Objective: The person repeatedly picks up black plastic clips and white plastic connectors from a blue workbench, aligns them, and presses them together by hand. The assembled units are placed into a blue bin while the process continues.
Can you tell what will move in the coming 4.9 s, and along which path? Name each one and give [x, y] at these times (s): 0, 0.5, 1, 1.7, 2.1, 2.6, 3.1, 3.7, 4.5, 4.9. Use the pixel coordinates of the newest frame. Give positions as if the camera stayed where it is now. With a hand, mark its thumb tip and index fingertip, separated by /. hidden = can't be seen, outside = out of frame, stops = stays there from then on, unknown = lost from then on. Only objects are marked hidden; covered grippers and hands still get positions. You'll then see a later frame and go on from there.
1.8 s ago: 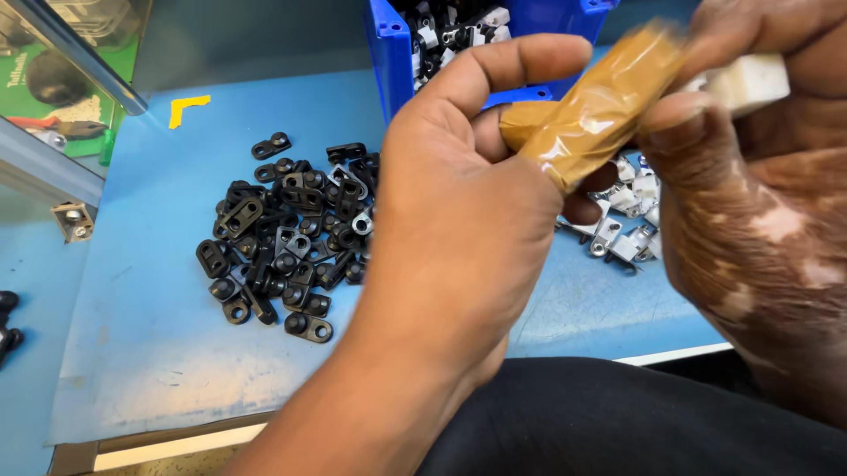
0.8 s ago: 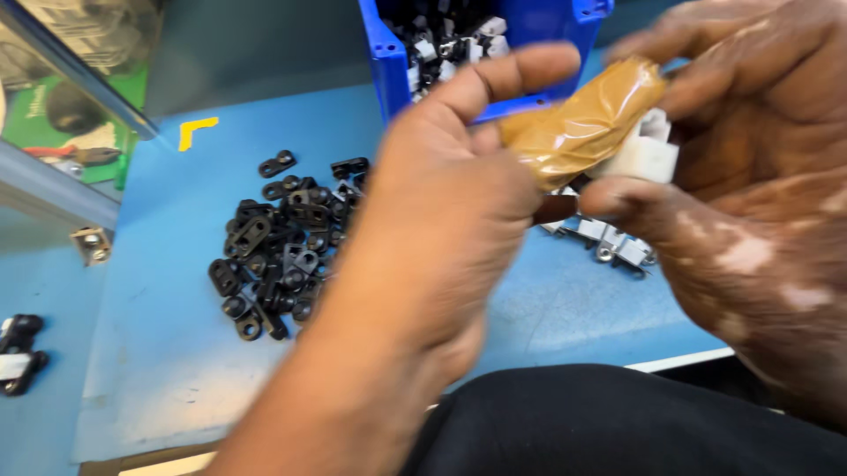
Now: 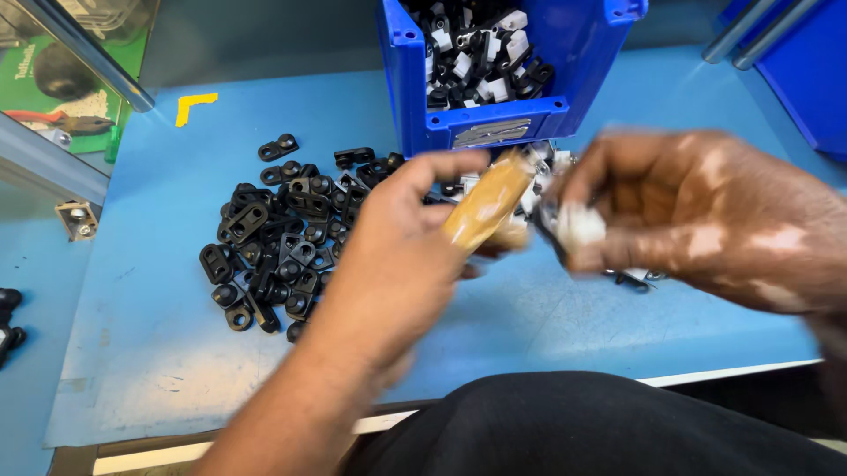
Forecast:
white plastic connector with metal tab: hidden hidden [523, 197] [540, 200] [569, 197] [586, 137] [613, 157] [643, 125] [645, 160] [654, 162]
black plastic clip: hidden hidden [468, 191] [509, 226] [522, 225] [577, 187] hidden hidden [596, 146] [664, 110]
left hand: [489, 213]/[478, 168] [428, 194]/[436, 170] [442, 200]/[458, 192] [500, 187]/[523, 193] [488, 206]/[518, 220] [537, 177]/[536, 153] [572, 145]/[553, 91] [563, 154]/[554, 113] [573, 97]/[574, 38] [586, 175]/[553, 103]
right hand: [568, 235]/[570, 189] [499, 229]/[495, 199] [559, 181]/[528, 179] [528, 231]/[534, 196] [579, 230]/[577, 190] [592, 165]/[577, 125] [580, 189]/[626, 128] [599, 146]/[627, 94] [626, 201]/[661, 128] [587, 224]/[692, 142]

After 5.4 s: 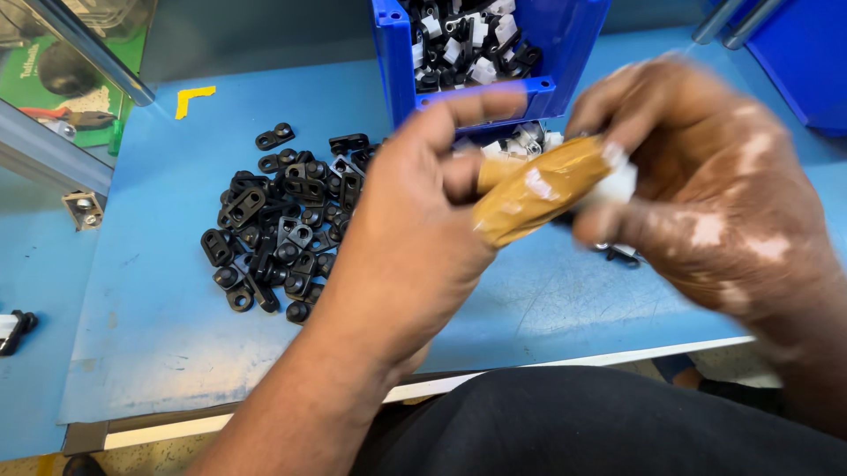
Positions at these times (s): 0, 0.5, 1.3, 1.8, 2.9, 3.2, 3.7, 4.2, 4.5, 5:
white plastic connector with metal tab: hidden hidden [550, 139] [582, 77] [725, 33] [694, 34] [593, 140] [550, 127] [542, 154] hidden
black plastic clip: hidden hidden [507, 145] [552, 119] [598, 66] [615, 46] [565, 78] [527, 104] [525, 136] hidden
left hand: [507, 228]/[512, 120] [443, 189]/[441, 167] [474, 149]/[512, 169] [536, 137]/[527, 68] [544, 112]/[534, 40] [557, 82]/outside [556, 98]/[555, 37] [500, 140]/[494, 84] [480, 149]/[478, 106] [451, 266]/[433, 250]
right hand: [585, 224]/[607, 149] [462, 158]/[462, 126] [556, 158]/[562, 105] [603, 114]/[604, 58] [652, 59]/[648, 55] [652, 35]/[638, 12] [540, 165]/[615, 84] [524, 179]/[581, 111] [496, 196]/[569, 136] [494, 126]/[509, 98]

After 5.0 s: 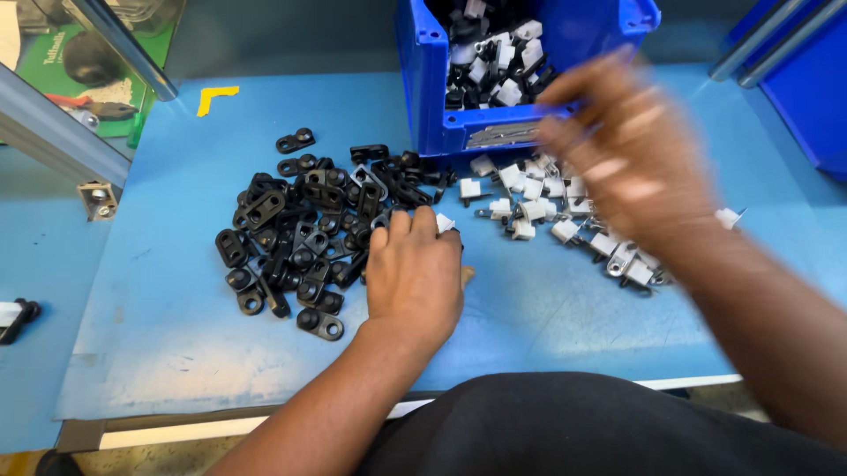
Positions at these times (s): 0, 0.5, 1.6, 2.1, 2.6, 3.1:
white plastic connector with metal tab: hidden [464, 259] [635, 84] [630, 105] [651, 90] [714, 85]
black plastic clip: hidden [438, 212] [594, 97] [578, 135] [602, 106] [626, 77]
left hand: [469, 264]/[453, 247] [413, 246]/[424, 217] [589, 153]/[601, 40] [588, 101]/[592, 62] [563, 114]/[532, 61] [571, 108]/[556, 54]
right hand: [526, 127]/[542, 101] [462, 268]/[471, 243] [639, 128]/[642, 77] [620, 147]/[686, 80] [613, 109]/[670, 61] [661, 101]/[667, 67]

